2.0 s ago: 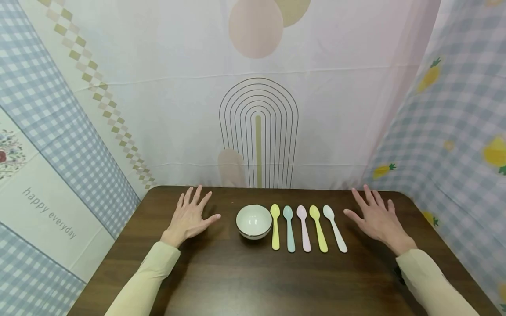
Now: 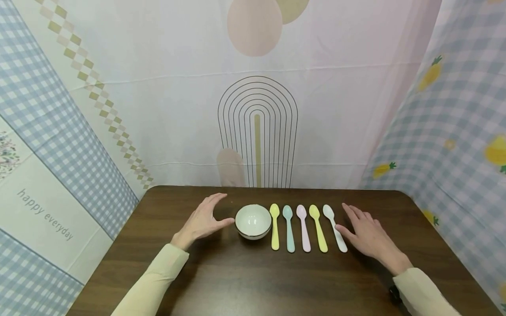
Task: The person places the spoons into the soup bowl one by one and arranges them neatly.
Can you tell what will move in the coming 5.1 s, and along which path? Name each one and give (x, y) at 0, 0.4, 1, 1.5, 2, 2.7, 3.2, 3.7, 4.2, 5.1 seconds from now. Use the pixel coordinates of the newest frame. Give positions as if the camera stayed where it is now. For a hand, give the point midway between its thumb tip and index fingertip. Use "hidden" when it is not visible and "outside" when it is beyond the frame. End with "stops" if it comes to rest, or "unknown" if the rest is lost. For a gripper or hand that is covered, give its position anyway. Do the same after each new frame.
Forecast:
left hand: (232, 207) (240, 210) (247, 216) (250, 218) stops
right hand: (340, 214) (338, 217) (339, 221) (339, 229) (338, 235) (340, 239) (341, 241) (342, 241) (342, 241) (343, 236)

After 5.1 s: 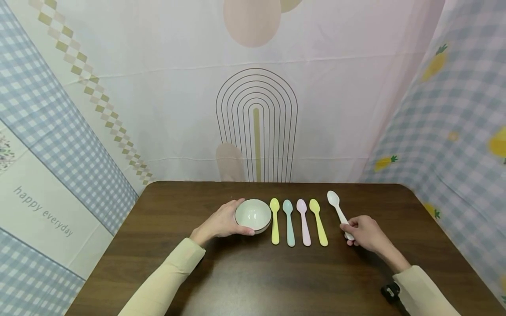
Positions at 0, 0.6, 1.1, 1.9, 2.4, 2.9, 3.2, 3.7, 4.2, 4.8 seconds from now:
white plastic spoon: (340, 214) (339, 210) (335, 207) (324, 203) (318, 203) (312, 204) (310, 206) (302, 210) (295, 211) (287, 215)
right hand: (344, 230) (342, 225) (339, 220) (332, 215) (328, 214) (324, 215) (322, 216) (315, 219) (307, 220) (299, 221)

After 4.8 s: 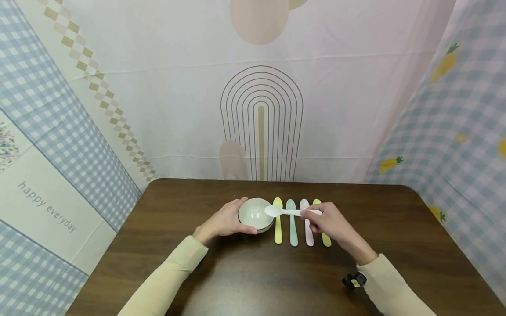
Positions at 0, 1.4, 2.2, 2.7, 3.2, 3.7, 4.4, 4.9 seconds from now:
white plastic spoon: (291, 212) (279, 216) (275, 214) (271, 213) (270, 211) (267, 208) (264, 206) (263, 205)
right hand: (304, 218) (289, 217) (286, 214) (281, 213) (279, 208) (276, 205) (270, 201) (269, 201)

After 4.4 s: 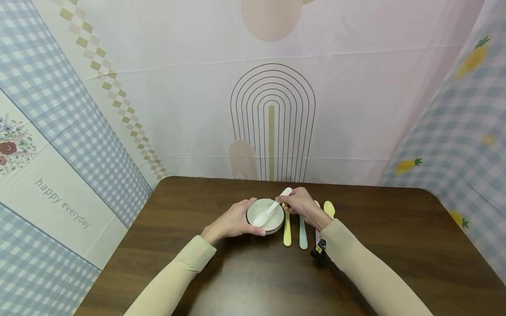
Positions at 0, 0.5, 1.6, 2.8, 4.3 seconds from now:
right hand: (280, 202) (278, 201) (284, 202) (301, 208) (324, 223)

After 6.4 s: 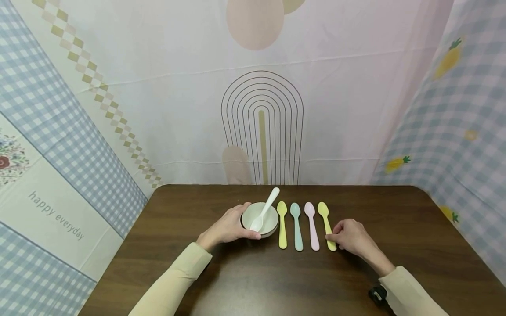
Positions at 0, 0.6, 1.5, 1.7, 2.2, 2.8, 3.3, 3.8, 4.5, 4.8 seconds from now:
yellow plastic spoon: (327, 226) (326, 225) (325, 225) (326, 225) (325, 224) (323, 221) (316, 217) (306, 217) (291, 223) (287, 224)
right hand: (331, 237) (331, 240) (330, 242) (330, 242) (329, 240) (327, 236) (320, 232) (310, 233) (297, 237) (294, 238)

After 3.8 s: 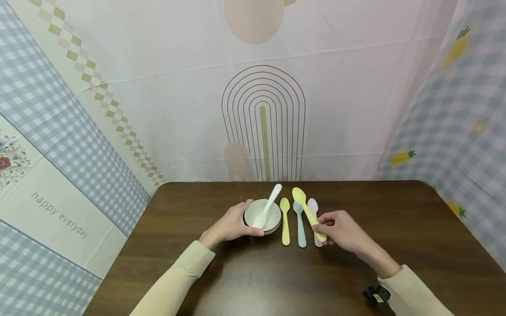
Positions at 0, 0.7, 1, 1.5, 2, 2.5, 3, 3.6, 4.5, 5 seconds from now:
yellow plastic spoon: (309, 214) (294, 220) (290, 221) (288, 219) (287, 219) (288, 219) (286, 220) (283, 219) (278, 215) (275, 212)
right hand: (314, 229) (300, 234) (297, 235) (295, 233) (296, 231) (296, 231) (296, 229) (296, 223) (290, 216) (287, 211)

